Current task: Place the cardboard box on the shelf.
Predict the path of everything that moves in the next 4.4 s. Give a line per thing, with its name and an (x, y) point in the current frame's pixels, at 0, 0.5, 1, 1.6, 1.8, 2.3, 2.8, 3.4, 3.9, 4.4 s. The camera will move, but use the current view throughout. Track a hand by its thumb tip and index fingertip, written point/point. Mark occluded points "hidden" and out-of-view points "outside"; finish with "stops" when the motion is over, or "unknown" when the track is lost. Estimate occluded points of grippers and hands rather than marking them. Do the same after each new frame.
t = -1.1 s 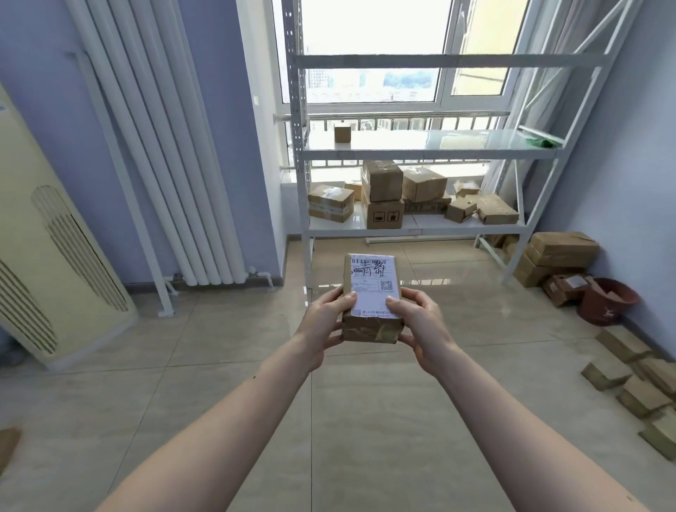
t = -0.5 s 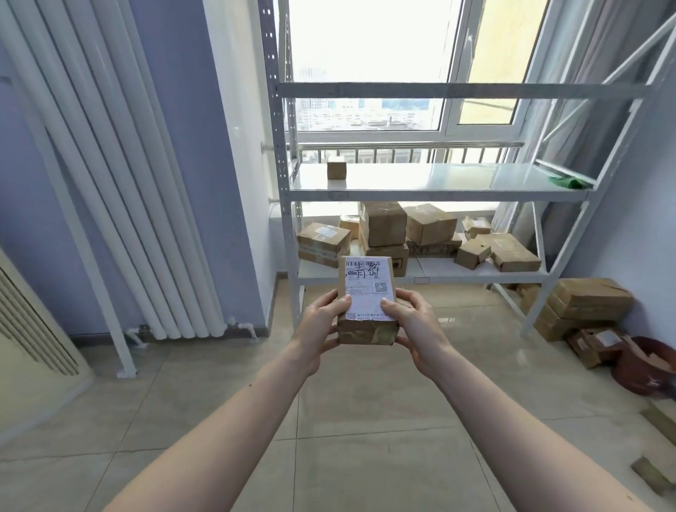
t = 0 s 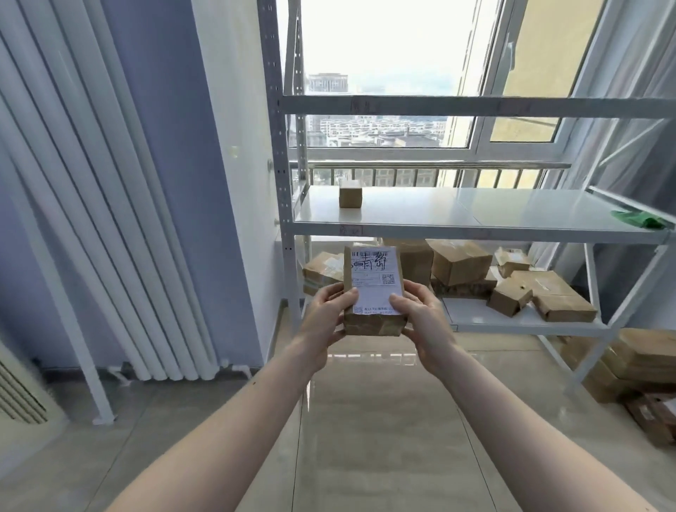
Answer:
small cardboard box with white shipping label: (374, 290) (366, 193) (371, 121) (366, 72) (366, 68) (365, 76) (365, 79) (360, 79) stops
left hand: (358, 290)/(352, 285) (355, 194)/(355, 191) (366, 126)/(359, 120) (362, 79)/(358, 69) (360, 73)/(354, 65) (362, 93)/(355, 71) (361, 83)/(348, 76) (356, 86)/(348, 84) stops
right hand: (389, 298)/(394, 283) (375, 200)/(381, 188) (380, 128)/(390, 115) (371, 81)/(377, 62) (366, 88)/(376, 62) (368, 86)/(375, 69) (370, 82)/(378, 72) (366, 81)/(368, 79) stops

